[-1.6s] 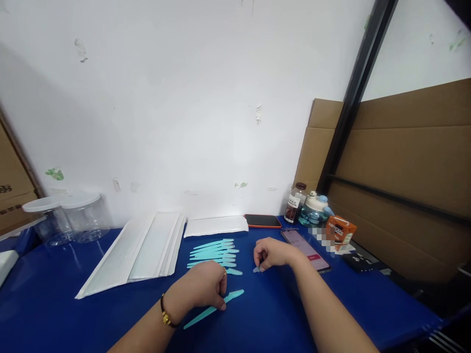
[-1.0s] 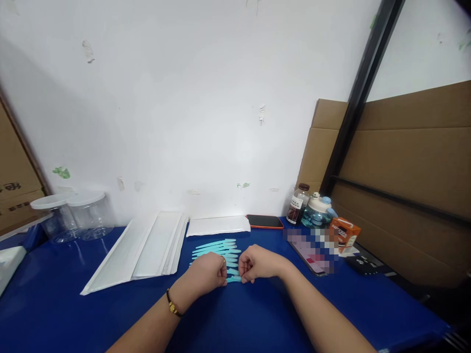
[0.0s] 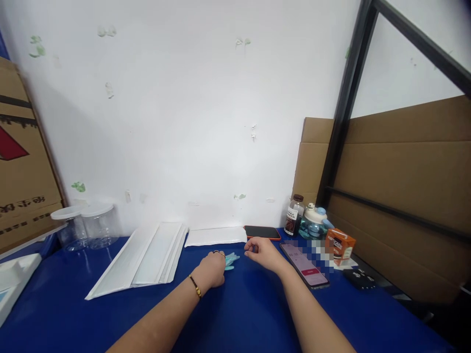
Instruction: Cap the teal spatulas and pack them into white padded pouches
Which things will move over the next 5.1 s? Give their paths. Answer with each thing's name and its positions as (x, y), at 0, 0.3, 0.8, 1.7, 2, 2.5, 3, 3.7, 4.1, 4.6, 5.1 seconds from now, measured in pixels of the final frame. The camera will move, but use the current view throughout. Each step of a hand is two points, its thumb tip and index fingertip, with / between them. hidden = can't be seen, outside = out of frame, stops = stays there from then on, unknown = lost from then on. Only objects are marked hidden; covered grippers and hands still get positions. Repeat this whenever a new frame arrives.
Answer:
bunch of teal spatulas: (229, 261) (231, 262) (238, 235) (260, 240) (266, 241) (266, 223) (258, 215) (219, 217) hidden hidden hidden
white padded pouch: (216, 236) (216, 236) (216, 236) (216, 236) (219, 236) (233, 241) (209, 268) (188, 285) (183, 286) (192, 288) (191, 299)
left hand: (220, 277)/(223, 262) (219, 272)/(222, 264) (244, 247)/(242, 232) (244, 262)/(241, 243) (222, 244)/(221, 234) (228, 231)/(227, 239) (215, 254)/(233, 243) (203, 263)/(229, 255) (198, 257)/(230, 245) (213, 241)/(218, 242) (218, 238)/(234, 250)
right hand: (248, 254)/(246, 252) (244, 254)/(243, 251) (233, 239)/(238, 215) (252, 230)/(248, 233) (257, 228)/(256, 230) (255, 225)/(256, 217) (243, 209)/(240, 212) (204, 227)/(200, 222) (212, 222)/(208, 220) (234, 222)/(221, 234) (235, 247)/(240, 258)

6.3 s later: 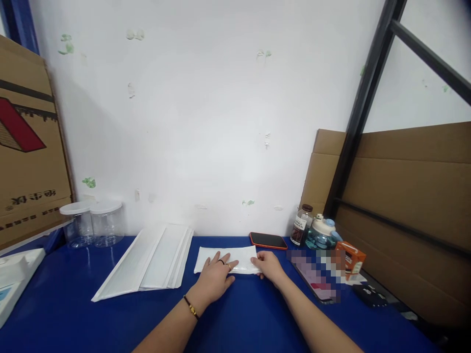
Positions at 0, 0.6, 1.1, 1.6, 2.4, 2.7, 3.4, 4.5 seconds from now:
white padded pouch: (227, 260) (229, 252) (228, 240) stops
phone in orange case: (269, 240) (277, 238) stops
white padded pouch: (130, 263) (130, 263) (130, 263) (141, 249) (222, 277) (223, 241) (218, 244) (170, 242)
left hand: (237, 277)/(238, 260) (226, 260)/(237, 255) (227, 246)/(235, 243) (157, 254)/(153, 236) (195, 249)/(216, 255) (192, 249)/(209, 226) (209, 227)/(200, 212) (133, 223)/(146, 212)
right hand: (252, 258)/(255, 264) (255, 240)/(252, 241) (261, 242)/(257, 243) (249, 254)/(244, 250) (257, 240)/(253, 244) (250, 249)/(248, 246) unknown

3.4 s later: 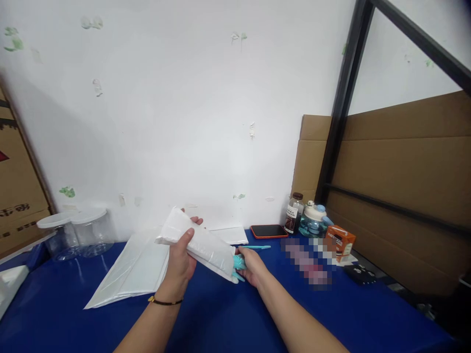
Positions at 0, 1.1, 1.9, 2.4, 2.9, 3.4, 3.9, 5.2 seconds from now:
white padded pouch: (200, 244) (154, 246) (150, 254) (148, 258) (141, 260) (133, 226) (142, 247) (145, 245)
teal spatula: (255, 247) (255, 247) (255, 247) (245, 256) (241, 245) (234, 244) (231, 251) (222, 265)
left hand: (192, 227)/(184, 213) (111, 231)/(126, 218) unknown

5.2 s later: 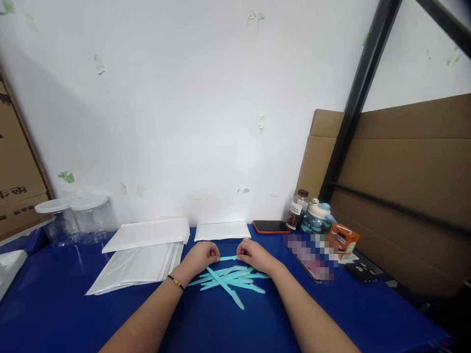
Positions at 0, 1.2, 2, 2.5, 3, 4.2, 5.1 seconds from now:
teal spatula: (227, 258) (220, 247) (220, 247) (220, 247) hidden hidden hidden
teal spatula: hidden hidden (221, 272) (222, 266) (223, 259) hidden hidden
teal spatula: hidden hidden hidden hidden (232, 275) (231, 268) (222, 254)
left hand: (218, 259)/(217, 259) (217, 264)/(215, 264) (216, 272)/(215, 269) (216, 267)/(215, 269) (223, 268)/(220, 270) (222, 272)/(221, 273) (215, 258)/(215, 259)
right hand: (239, 257)/(239, 256) (249, 257)/(247, 256) (234, 270)/(231, 266) (234, 267)/(233, 265) (252, 270)/(250, 267) (251, 269)/(248, 267) (248, 258)/(246, 257)

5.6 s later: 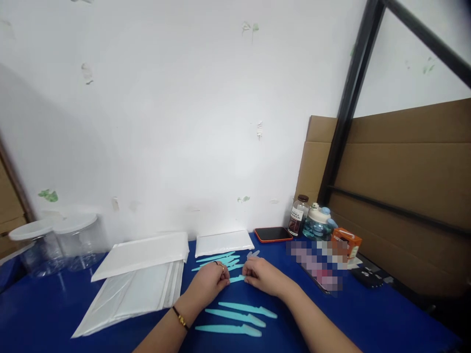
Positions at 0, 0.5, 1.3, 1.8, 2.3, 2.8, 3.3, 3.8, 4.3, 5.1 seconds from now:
teal spatula: (233, 279) (229, 268) hidden hidden hidden hidden hidden hidden hidden hidden
teal spatula: (247, 309) (247, 309) (232, 278) (224, 275) (224, 275) hidden hidden hidden hidden hidden
teal spatula: (235, 316) (235, 316) (235, 316) (236, 311) (227, 283) (227, 283) (228, 282) (224, 278) hidden hidden
teal spatula: (228, 329) (228, 329) (228, 329) (228, 329) (228, 329) (228, 329) (228, 329) (234, 331) (232, 292) (227, 287)
left hand: (227, 282)/(228, 283) (222, 270)/(225, 273) (222, 281)/(221, 284) (228, 309)/(228, 303) (217, 285)/(218, 289) (219, 285)/(220, 287) (218, 284)/(219, 287) (229, 329)/(228, 314) (227, 295)/(226, 296) (222, 292)/(220, 291)
right hand: (248, 281)/(246, 279) (257, 267)/(257, 266) (254, 274)/(252, 274) (258, 315)/(253, 306) (250, 279)/(248, 282) (245, 282)/(241, 281) (250, 278)/(247, 277) (262, 313)/(259, 302) (249, 290)/(247, 291) (266, 272)/(264, 274)

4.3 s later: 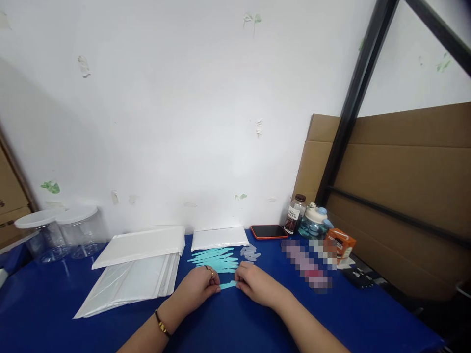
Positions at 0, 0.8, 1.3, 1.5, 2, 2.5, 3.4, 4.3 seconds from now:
teal spatula: (223, 286) (218, 281) (218, 283) (220, 287) (221, 287) (222, 296) stops
teal spatula: hidden hidden hidden hidden (218, 272) (218, 271) (221, 287) (221, 289)
clear plastic cap: hidden (251, 271) (246, 279) (245, 281) (239, 284) (243, 294) stops
clear plastic cap: hidden hidden hidden hidden (244, 263) (246, 263) (237, 285) (239, 286)
left hand: (218, 289)/(218, 289) (214, 286)/(212, 285) (212, 287)/(214, 285) (213, 289)/(213, 289) (215, 289)/(214, 290) (211, 274)/(212, 272) (217, 285)/(213, 287) (209, 278)/(207, 280)
right hand: (240, 285)/(238, 285) (258, 269)/(256, 270) (249, 281)/(250, 282) (249, 283)/(251, 282) (244, 286)/(244, 286) (252, 260)/(250, 263) (242, 282)/(242, 284) (248, 269)/(246, 268)

